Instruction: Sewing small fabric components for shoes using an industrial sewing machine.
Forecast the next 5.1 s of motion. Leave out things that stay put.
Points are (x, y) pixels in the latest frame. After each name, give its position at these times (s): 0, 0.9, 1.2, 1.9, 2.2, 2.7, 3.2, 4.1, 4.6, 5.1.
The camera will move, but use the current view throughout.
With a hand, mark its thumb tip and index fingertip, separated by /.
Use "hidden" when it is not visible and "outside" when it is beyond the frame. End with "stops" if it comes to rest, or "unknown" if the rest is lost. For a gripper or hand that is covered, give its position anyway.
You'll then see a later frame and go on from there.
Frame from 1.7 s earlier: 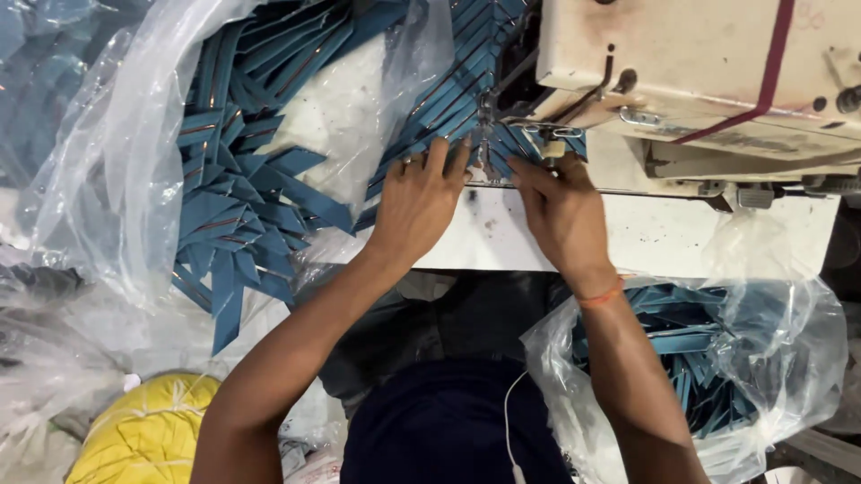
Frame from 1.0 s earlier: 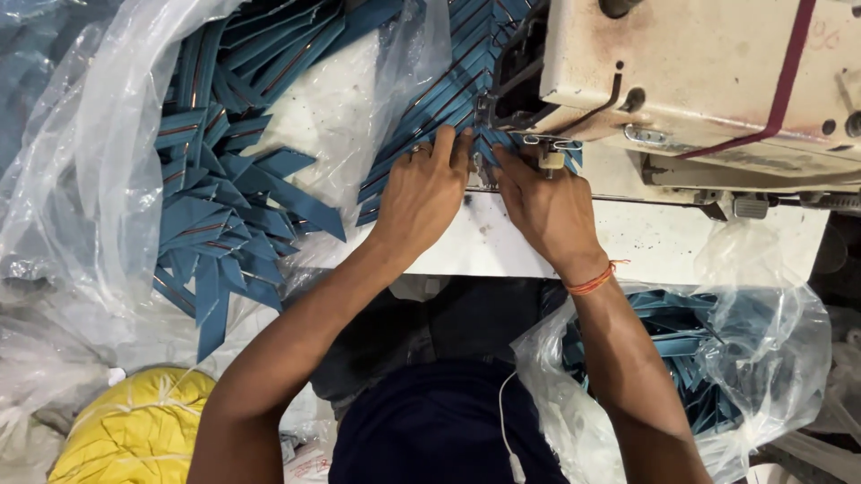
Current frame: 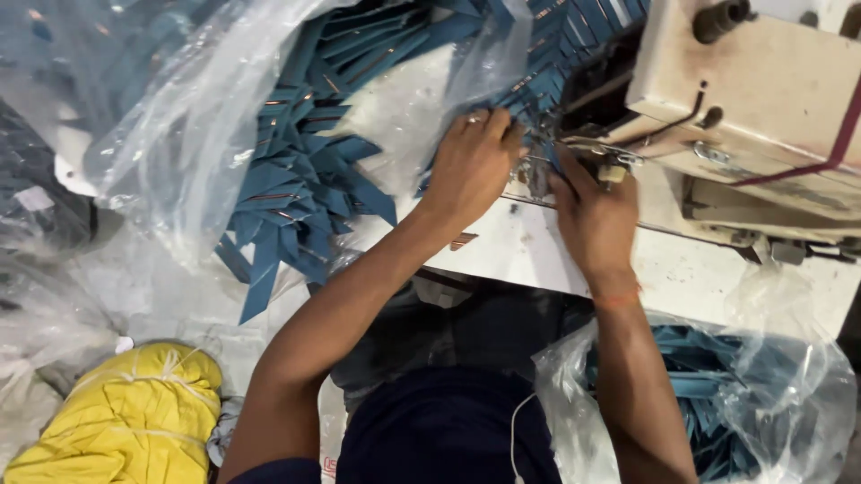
chain of sewn blue V-shaped straps: (552, 60) (552, 60) (552, 60) (552, 60) (552, 60) (548, 73) (551, 70) (542, 100) stops
blue fabric strip: hidden (444, 152) (480, 170) (432, 211) (433, 215) (433, 205) (434, 200) (483, 171) (483, 171) hidden
blue fabric strip: hidden hidden (637, 363) (656, 266) (626, 255) (616, 245) (606, 242) (588, 207) (588, 207) hidden
blue fabric strip: hidden hidden hidden hidden hidden hidden hidden (364, 187) (389, 180) (418, 204)
blue fabric strip: hidden hidden hidden hidden hidden hidden hidden hidden (647, 355) (616, 265)
left hand: (513, 150)/(514, 116) (427, 166)/(429, 146) (493, 196)/(497, 181) (507, 171)/(510, 161) (492, 194)/(512, 158) (497, 182)/(510, 148) (502, 172)/(515, 136) (374, 217)/(380, 186) (392, 189)/(396, 184) (510, 178)/(509, 162)
right hand: (555, 179)/(562, 150) (645, 350)/(639, 333) (651, 369)/(639, 351) (577, 196)/(581, 183) (549, 208)/(541, 185) (548, 199)/(536, 171) (552, 188)/(544, 161) (664, 370)/(661, 353) (661, 365)/(654, 354) (561, 213)/(551, 186)

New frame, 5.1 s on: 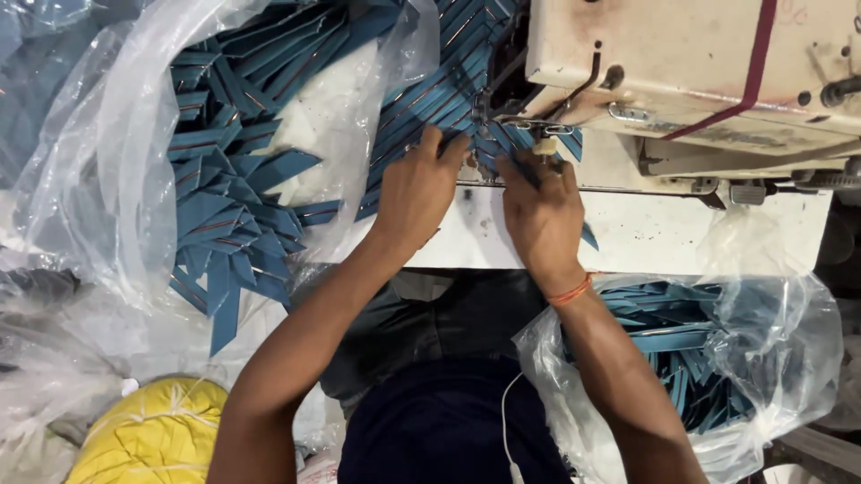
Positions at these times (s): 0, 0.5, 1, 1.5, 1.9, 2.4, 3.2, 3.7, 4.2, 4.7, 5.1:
chain of sewn blue V-shaped straps: (464, 60) (464, 60) (464, 42) (469, 41) (468, 59) stops
blue fabric strip: (377, 199) (380, 198) (380, 187) (384, 175) (412, 153) (412, 153) hidden hidden hidden hidden hidden
blue fabric strip: (581, 229) (575, 224) (573, 205) (569, 198) (530, 174) (530, 174) (530, 174) hidden hidden hidden hidden
blue fabric strip: hidden hidden hidden hidden (270, 149) (339, 157) (387, 179) (387, 199) (385, 195) (392, 188) (391, 183)
blue fabric strip: hidden hidden hidden hidden hidden hidden (600, 295) (510, 172) (521, 153) (514, 148) (506, 147)
left hand: (463, 158)/(461, 142) (457, 165)/(464, 136) (455, 141)/(461, 113) (447, 140)/(460, 99) (277, 180)/(265, 145) (345, 175)/(351, 152) (446, 187)/(462, 144) (442, 181)/(457, 136) (446, 175)/(460, 134) stops
right hand: (519, 185)/(503, 159) (514, 175)/(496, 150) (510, 159)/(492, 132) (513, 146)/(498, 123) (635, 331)/(629, 311) (612, 315)/(618, 303) (620, 310)/(612, 289) (522, 181)/(506, 146) (512, 186)/(511, 146) (520, 158)/(516, 122) (514, 175)/(503, 146)

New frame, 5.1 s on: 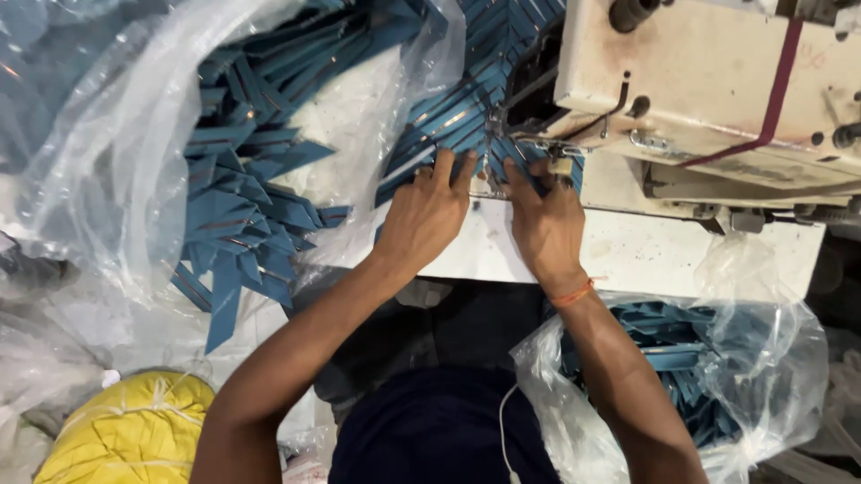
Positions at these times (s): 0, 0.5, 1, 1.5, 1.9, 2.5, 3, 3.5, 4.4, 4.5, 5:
chain of sewn blue V-shaped straps: (491, 70) (491, 70) (490, 60) (495, 60) (495, 86) (495, 86) (495, 86) (495, 86) (493, 61) (493, 59) (507, 57)
blue fabric strip: (393, 195) (393, 196) (394, 195) (401, 188) (403, 185) (406, 178) hidden hidden hidden hidden hidden
blue fabric strip: (509, 161) (508, 160) (506, 154) (512, 167) (517, 176) (524, 191) hidden hidden hidden hidden hidden
blue fabric strip: hidden hidden hidden hidden hidden (256, 129) (388, 194) (392, 209) (399, 191) (399, 190) (434, 174)
blue fabric strip: hidden hidden hidden hidden hidden (601, 334) (527, 172) (513, 159) (523, 165) (524, 165) (530, 168)
left hand: (451, 190)/(463, 151) (453, 184)/(467, 142) (449, 179)/(466, 135) (464, 160)/(476, 119) (453, 160)/(457, 125) (268, 167)/(275, 147) (494, 163)/(477, 158) (452, 182)/(468, 144) (463, 152)/(470, 118) (465, 150)/(472, 114) (506, 417)/(550, 381)
right hand: (517, 194)/(508, 164) (511, 191)/(503, 161) (513, 183)/(502, 152) (519, 169)/(509, 144) (520, 188)/(522, 159) (603, 331)/(613, 331) (531, 202)/(532, 169) (509, 191)/(510, 159) (505, 160)/(511, 139) (505, 156)/(511, 137) (521, 191)/(540, 153)

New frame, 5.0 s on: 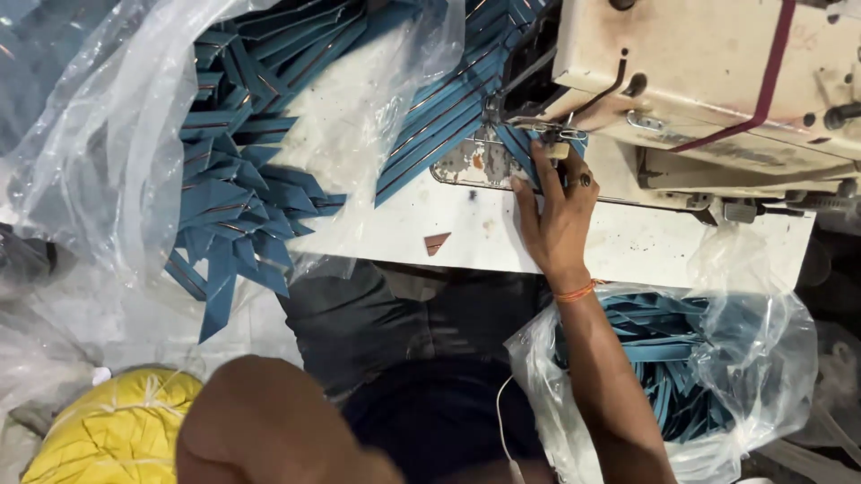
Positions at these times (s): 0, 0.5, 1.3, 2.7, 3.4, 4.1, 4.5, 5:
large clear plastic bag: (145, 114) (145, 114) (145, 114) (145, 114) (145, 114) (145, 114) (198, 94) (181, 94)
pile of blue fabric strips: (239, 161) (239, 161) (239, 161) (239, 161) (239, 161) (239, 161) (232, 200) (258, 196)
right hand: (517, 179)/(537, 141) (514, 185)/(534, 149) (522, 185)/(542, 150) (529, 186)/(547, 150) (534, 187)/(554, 159) (509, 198)/(521, 165) (194, 286)/(169, 184) (176, 264)/(175, 166)

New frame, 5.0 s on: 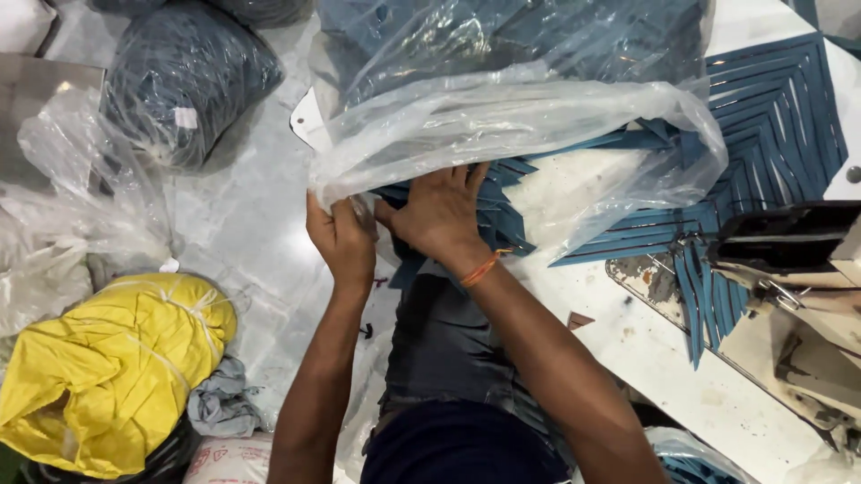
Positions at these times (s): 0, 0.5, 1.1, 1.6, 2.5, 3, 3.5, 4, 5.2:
chain of sewn blue V-shaped straps: (753, 155) (753, 155) (753, 155) (753, 155) (753, 155) (753, 155) (753, 155) (753, 155) (704, 198)
large clear plastic bag: (484, 101) (481, 98) (501, 93) (661, 121) (482, 103) stops
pile of blue fabric strips: (464, 195) (536, 175) (562, 190) (607, 192) stops
blue fabric strip: hidden hidden hidden hidden (503, 205) (500, 212) (628, 273) (561, 270) (561, 259)
blue fabric strip: hidden hidden hidden hidden outside (683, 394) (669, 325) (669, 286) hidden
left hand: (336, 193)/(341, 173) (326, 197)/(332, 186) (432, 200)/(360, 154) (640, 151)/(648, 134) (537, 240)/(540, 207) (527, 255)/(534, 222) (601, 279)/(622, 262) (624, 279)/(649, 252) (631, 260)/(662, 232)
right hand: (377, 209)/(425, 141) (492, 169)/(466, 142) (522, 232)/(497, 186) outside outside (676, 411)/(710, 383) (671, 345)/(687, 318) (664, 300)/(678, 280) (678, 281)/(677, 276)

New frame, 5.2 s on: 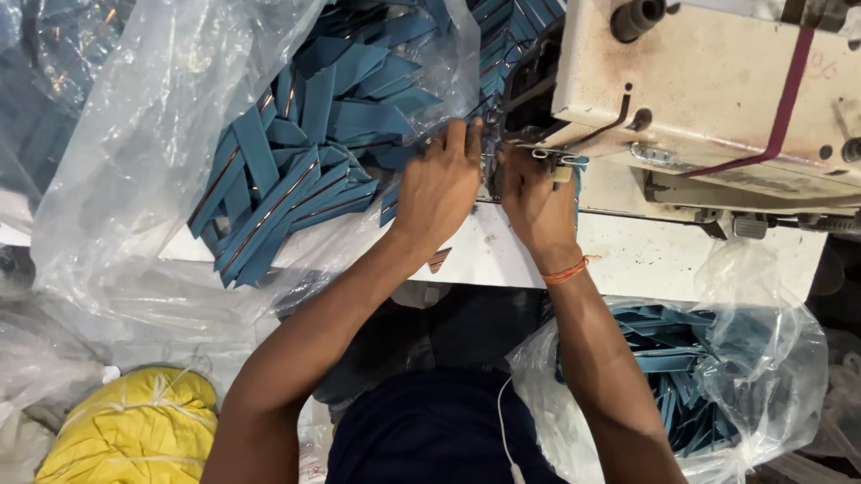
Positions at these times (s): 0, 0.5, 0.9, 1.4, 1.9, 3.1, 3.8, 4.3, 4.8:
chain of sewn blue V-shaped straps: (500, 56) (460, 124) stops
small clear plastic bag: (679, 376) (679, 376) (679, 376) (697, 408) (673, 407) (717, 402) (693, 402) (679, 398) (672, 394)
bunch of blue fabric strips: (659, 370) (659, 370) (659, 370) (690, 400) (715, 418) (752, 406) outside (731, 365) (711, 362)
blue fabric strip: (397, 202) (412, 175) stops
left hand: (461, 163)/(471, 119) (289, 195)/(267, 168) (257, 218)/(250, 206) (570, 380)/(578, 366) outside (674, 314)/(654, 313) (639, 274)/(648, 245) (574, 459)/(578, 436) (551, 423)/(554, 417)
right hand: (510, 159)/(507, 155) (626, 351)/(628, 325) (623, 367)/(631, 334) (646, 452)/(718, 440) (600, 421)/(678, 397) (739, 464)/(741, 430) (774, 389)/(853, 361) (620, 429)/(691, 401) (631, 413)/(670, 385)

